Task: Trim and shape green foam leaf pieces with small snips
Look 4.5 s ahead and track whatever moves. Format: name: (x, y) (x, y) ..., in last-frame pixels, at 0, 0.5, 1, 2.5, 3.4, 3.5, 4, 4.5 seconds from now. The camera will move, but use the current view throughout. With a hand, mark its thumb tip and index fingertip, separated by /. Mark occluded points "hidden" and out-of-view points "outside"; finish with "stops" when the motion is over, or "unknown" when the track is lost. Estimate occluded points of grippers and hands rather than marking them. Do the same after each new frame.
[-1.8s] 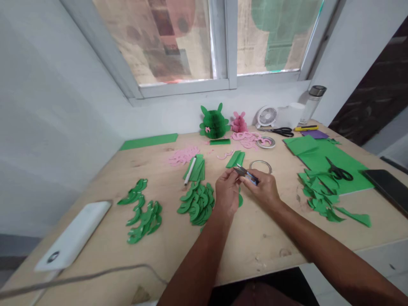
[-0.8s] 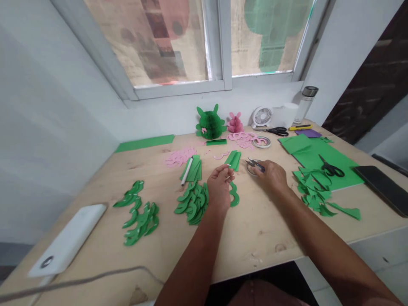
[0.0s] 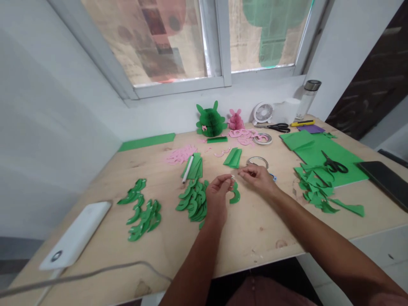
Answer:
left hand: (231, 181)/(231, 177) (233, 181)/(234, 178) (230, 184)/(231, 180) (232, 189)/(228, 181) (234, 193)/(234, 183) (231, 190)/(231, 183) (231, 187)/(231, 183) (232, 185)/(232, 180)

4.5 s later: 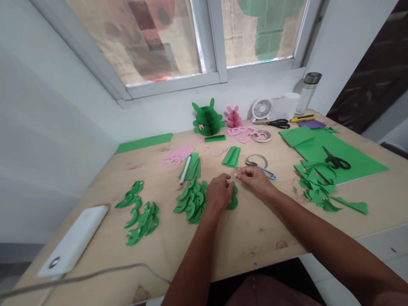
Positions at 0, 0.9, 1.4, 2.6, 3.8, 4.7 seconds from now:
curvy green foam leaf piece: (234, 196) (234, 185) (232, 190) (231, 185) (232, 189) (232, 189)

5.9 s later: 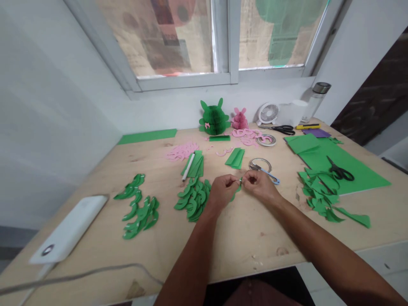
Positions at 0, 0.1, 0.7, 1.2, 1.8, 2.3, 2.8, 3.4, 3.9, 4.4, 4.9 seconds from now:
curvy green foam leaf piece: (237, 190) (236, 190) (240, 183) (240, 182) (241, 181) (240, 181) (236, 187) stops
left hand: (240, 183)/(240, 187) (240, 183)/(241, 187) (239, 183)/(240, 187) (238, 183)/(240, 185) (238, 183)/(240, 186) (238, 183)/(239, 187) (239, 179)/(240, 182) (242, 178)/(239, 180) (239, 178)/(238, 178) (239, 179)/(239, 177) (238, 179)/(238, 180)

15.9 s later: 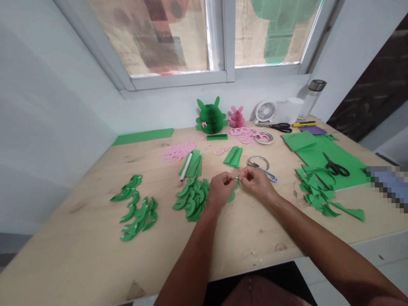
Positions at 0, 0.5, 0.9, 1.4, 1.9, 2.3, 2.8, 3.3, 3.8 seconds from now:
curvy green foam leaf piece: (233, 190) (233, 191) (234, 191) (235, 191) (235, 191) (235, 192) (237, 186) (241, 183) (235, 174)
right hand: (240, 179)/(241, 180) (240, 180)/(241, 181) (240, 176)/(239, 176) (240, 177)/(242, 180) (238, 176)/(242, 179) (238, 175)/(241, 179) (241, 173)/(243, 176) (243, 170)/(245, 175) (268, 153)/(265, 155)

